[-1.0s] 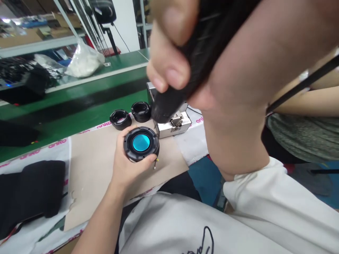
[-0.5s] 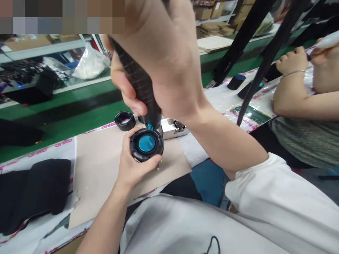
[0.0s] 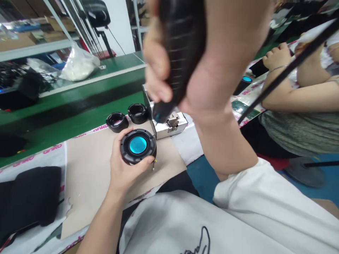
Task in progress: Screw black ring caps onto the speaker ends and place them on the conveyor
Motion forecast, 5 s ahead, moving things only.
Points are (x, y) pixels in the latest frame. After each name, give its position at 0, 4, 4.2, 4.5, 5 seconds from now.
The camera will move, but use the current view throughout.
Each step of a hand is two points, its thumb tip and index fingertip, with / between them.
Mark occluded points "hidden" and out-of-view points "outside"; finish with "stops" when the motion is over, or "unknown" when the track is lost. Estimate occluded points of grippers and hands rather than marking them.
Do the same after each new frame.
black electric screwdriver: (180, 53) hidden (251, 18) (230, 41) (218, 54)
left hand: (156, 156)/(132, 130) (153, 164)/(129, 128) (153, 161)/(129, 128) stops

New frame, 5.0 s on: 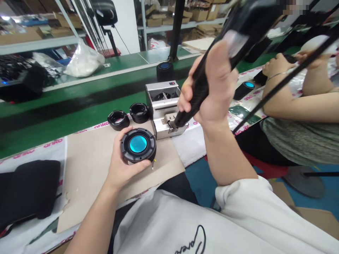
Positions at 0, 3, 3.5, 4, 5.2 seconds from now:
black electric screwdriver: (220, 60) hidden hidden (173, 57) (111, 145)
black cylindrical speaker with blue end: (138, 147) (38, 120) stops
black cylindrical speaker with blue end: hidden outside outside outside (87, 181)
left hand: (151, 161)/(131, 129) (21, 94)/(7, 93) outside (8, 121)/outside (112, 183)/(74, 171)

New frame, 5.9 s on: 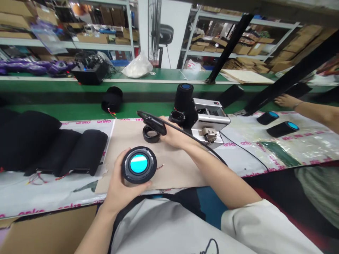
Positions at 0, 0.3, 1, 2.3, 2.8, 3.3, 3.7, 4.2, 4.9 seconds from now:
black electric screwdriver: (155, 123) (152, 126) (186, 151) (189, 159) (228, 145) (176, 171) (175, 150) (180, 153) (173, 149)
black cylindrical speaker with blue end: (139, 165) (140, 164) (147, 163) (152, 162) (157, 162) stops
black plastic ring cap: (151, 133) (150, 134) (176, 161) (181, 160) (183, 149) (156, 159) (158, 160) stops
left hand: (147, 177)/(127, 150) (150, 178)/(130, 149) (159, 181)/(132, 144) (166, 177)/(141, 144) (166, 180)/(156, 142) unknown
right hand: (163, 136)/(155, 123) (160, 136)/(153, 124) (185, 167)/(182, 151) (189, 166)/(185, 154) (191, 165)/(200, 145) (172, 177)/(165, 157) (165, 177)/(169, 147) (164, 178)/(165, 147) (165, 177)/(159, 142)

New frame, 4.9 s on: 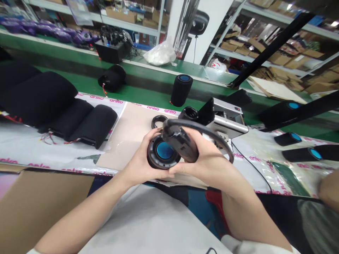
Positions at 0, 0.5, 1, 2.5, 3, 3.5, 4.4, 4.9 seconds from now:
black electric screwdriver: (182, 143) (183, 142) outside hidden hidden outside outside (337, 65)
black cylindrical speaker with blue end: (164, 151) (164, 150) (167, 147) (197, 146) (197, 146) (196, 146) (189, 146) (186, 153)
black plastic ring cap: (164, 150) (164, 149) (166, 144) (197, 145) (197, 145) (196, 144) (190, 146) (193, 145)
left hand: (176, 177)/(161, 129) (179, 172)/(162, 130) (175, 156)/(167, 126) (207, 161)/(197, 129) (206, 161)/(197, 130) (204, 161)/(197, 129) (201, 155)/(190, 126) (204, 157)/(191, 149)

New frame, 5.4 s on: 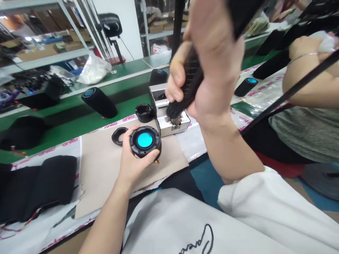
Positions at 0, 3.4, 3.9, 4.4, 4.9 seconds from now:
black electric screwdriver: (204, 56) hidden hidden (152, 40) (115, 131)
black cylindrical speaker with blue end: (145, 143) (53, 121) (51, 124) (48, 127) (48, 127)
black cylindrical speaker with blue end: (100, 102) (100, 102) (85, 96) (69, 140) (89, 168)
left hand: (159, 149)/(138, 127) (53, 97)/(45, 98) (89, 106)/(67, 105) (93, 155)/(60, 148) (116, 169)/(82, 166)

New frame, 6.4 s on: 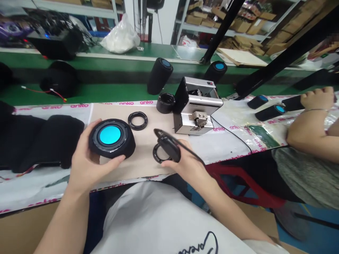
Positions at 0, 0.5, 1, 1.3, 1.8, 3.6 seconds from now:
black electric screwdriver: (168, 146) (162, 149) (169, 134) (164, 130) (160, 135) (310, 58)
black cylindrical speaker with blue end: (112, 139) (124, 148) (139, 147) (140, 145) (142, 147) (170, 138)
black plastic ring cap: (162, 153) (160, 153) (146, 145) (140, 145) (142, 146) (168, 137)
left hand: (126, 153)/(100, 120) (137, 163)/(110, 128) (157, 163)/(125, 129) (158, 163)/(121, 127) (158, 163)/(123, 131) (186, 148)/(171, 121)
right hand: (164, 161)/(168, 143) (163, 162)/(164, 148) (157, 162)/(149, 128) (149, 166)/(143, 120) (145, 164)/(146, 128) outside

